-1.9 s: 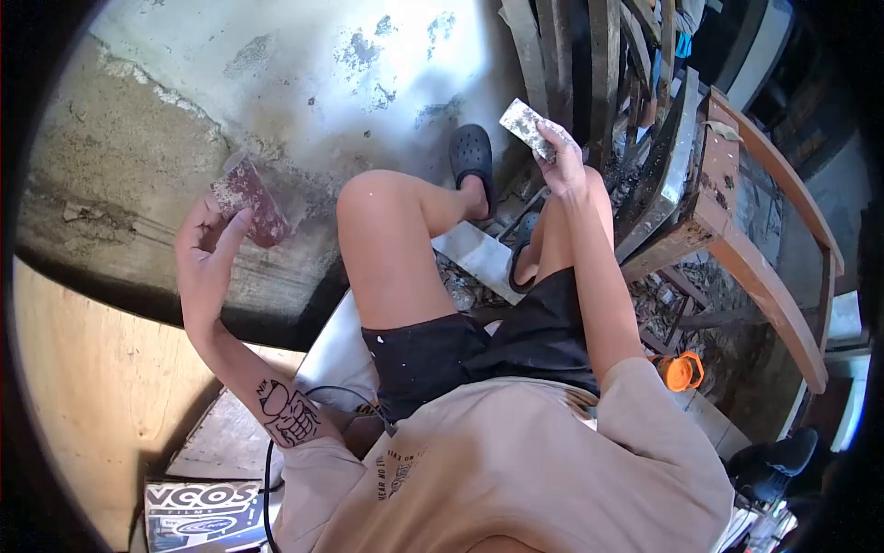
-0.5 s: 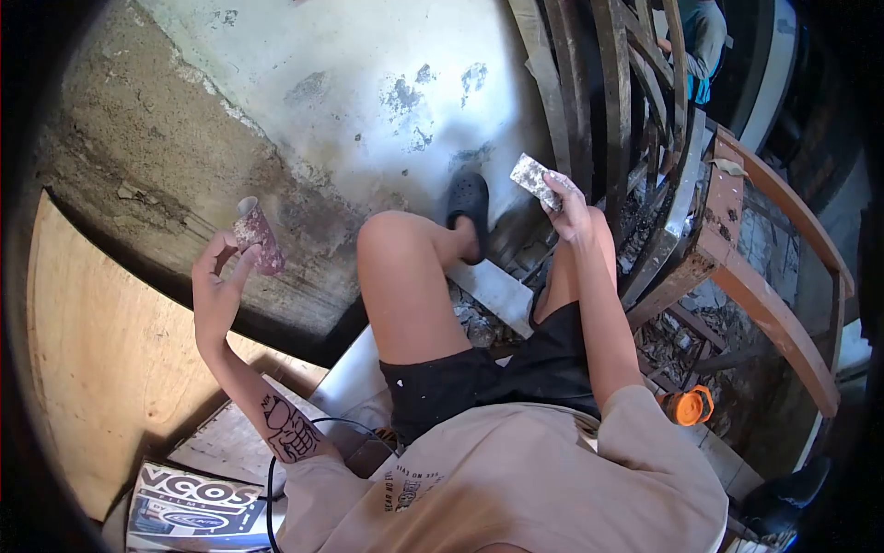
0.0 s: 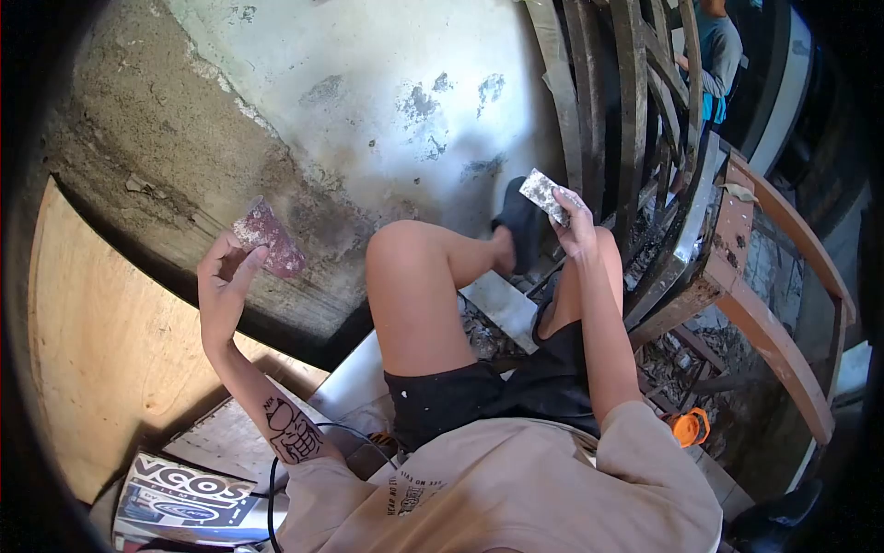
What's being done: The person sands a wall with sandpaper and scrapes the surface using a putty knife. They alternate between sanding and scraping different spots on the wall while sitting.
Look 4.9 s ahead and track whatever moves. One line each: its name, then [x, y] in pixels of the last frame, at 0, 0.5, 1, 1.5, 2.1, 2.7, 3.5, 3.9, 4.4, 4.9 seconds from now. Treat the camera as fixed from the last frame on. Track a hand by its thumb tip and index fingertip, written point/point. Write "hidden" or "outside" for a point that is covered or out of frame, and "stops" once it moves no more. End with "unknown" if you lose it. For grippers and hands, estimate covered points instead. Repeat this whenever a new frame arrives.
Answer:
reddish sandpaper: [269, 241] [274, 234] [280, 233] [440, 195] [538, 205] hidden hidden hidden hidden hidden
metal putty knife: [548, 198] [542, 202] [548, 216] [560, 193] [447, 145] [405, 135] [386, 151] [391, 140] stops
left hand: [261, 249]/[253, 255] [266, 235]/[267, 226] [269, 232]/[269, 218] [439, 190]/[437, 189] [524, 215]/[531, 209] [542, 205]/[538, 202] [540, 207]/[545, 213] [538, 217]/[537, 222] [533, 217]/[531, 221] [532, 218]/[529, 220]
right hand: [557, 190]/[557, 187] [550, 195]/[551, 192] [554, 206]/[553, 201] [569, 191]/[559, 186] [447, 145]/[445, 141] [398, 139]/[395, 137] [391, 149]/[387, 146] [390, 139]/[390, 136] [390, 144]/[388, 140] [390, 148]/[389, 144]

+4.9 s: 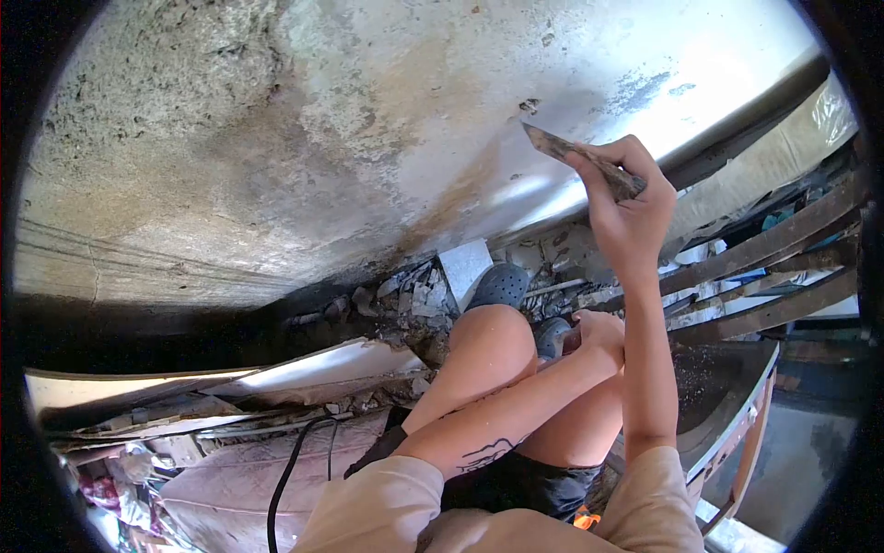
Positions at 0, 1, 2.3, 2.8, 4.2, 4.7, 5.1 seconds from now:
metal putty knife: [580, 159] [564, 159] [573, 149] [590, 172] [553, 156] [549, 160] [555, 168]
left hand: [623, 351]/[613, 335] [598, 320]/[590, 321] [611, 319]/[608, 327] [603, 340]/[593, 337] [599, 327]/[591, 318] [592, 332]/[588, 321] [580, 331]/[580, 316]
right hand: [568, 157]/[574, 150] [552, 151]/[558, 150] [569, 147]/[574, 148] [591, 172]/[593, 167] [554, 160]/[561, 149] [551, 167]/[555, 153] [558, 173]/[560, 164]

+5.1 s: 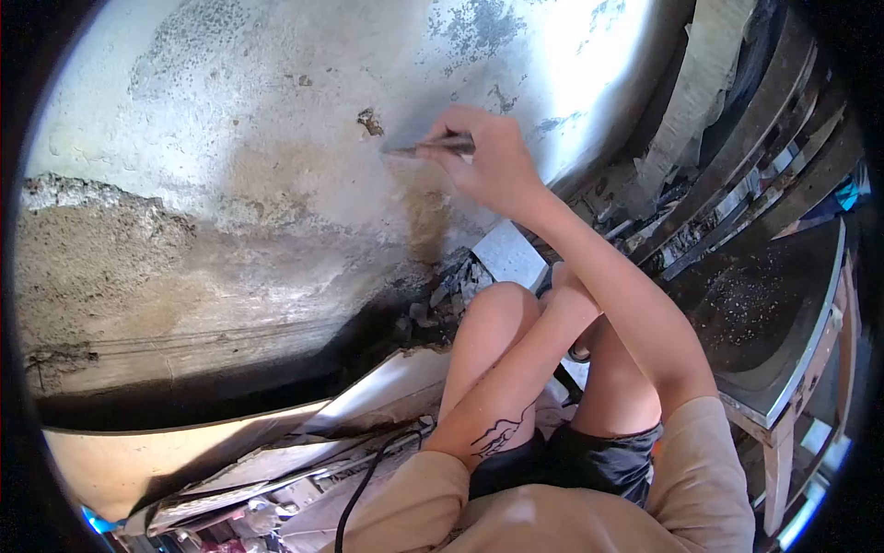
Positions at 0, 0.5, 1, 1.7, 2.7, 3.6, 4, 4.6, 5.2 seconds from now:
reddish sandpaper: hidden hidden hidden [597, 306] [662, 261] [654, 246] stops
metal putty knife: [428, 148] [513, 158] [563, 157] [697, 198] [693, 254] [673, 225] stops
left hand: [601, 281]/[597, 265] [639, 303]/[637, 280] [658, 308]/[656, 289] [617, 284]/[611, 266] [674, 235]/[666, 204] [659, 213]/[649, 186] [656, 214]/[644, 187] [656, 214]/[645, 189] [659, 217]/[650, 191]
right hand: [435, 151]/[432, 142] [517, 168]/[523, 153] [560, 164]/[565, 147] [706, 196]/[704, 189] [735, 288]/[731, 285] [697, 384]/[717, 374] [694, 379]/[715, 368] [679, 381]/[702, 376] [686, 369]/[708, 362]

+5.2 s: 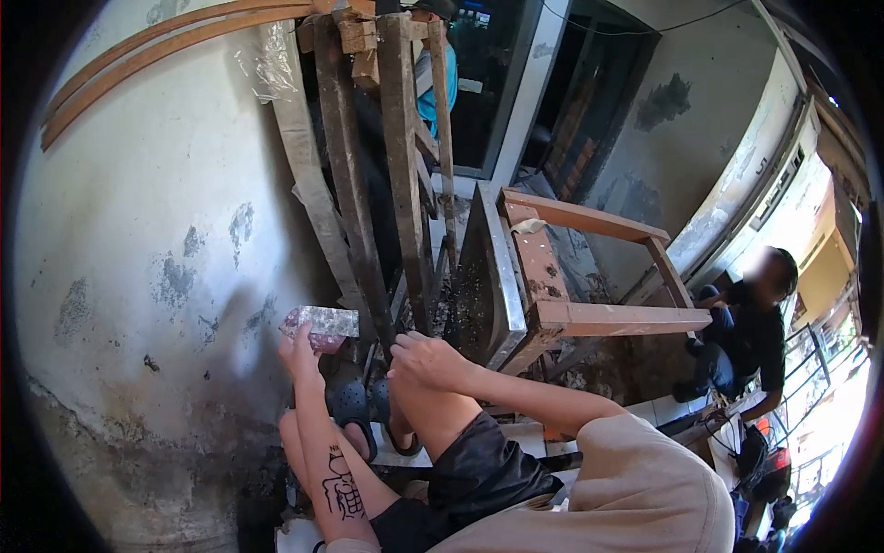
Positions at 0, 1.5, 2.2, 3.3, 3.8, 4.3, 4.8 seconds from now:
reddish sandpaper: [322, 341] [325, 339] [324, 339] [327, 343] [328, 419] [346, 400] [400, 405]
metal putty knife: [323, 322] [327, 321] [327, 320] [330, 325] [334, 393] [360, 389] [406, 399]
left hand: [306, 322]/[298, 314] [310, 319]/[303, 313] [311, 320]/[303, 312] [313, 323]/[304, 316] [310, 400]/[300, 376] outside/[327, 548] outside
right hand: [391, 374]/[403, 357] [397, 387]/[410, 379] [395, 377]/[406, 369] [508, 477]/[509, 451] [393, 387]/[370, 388] [380, 397]/[366, 394] [425, 406]/[407, 398]

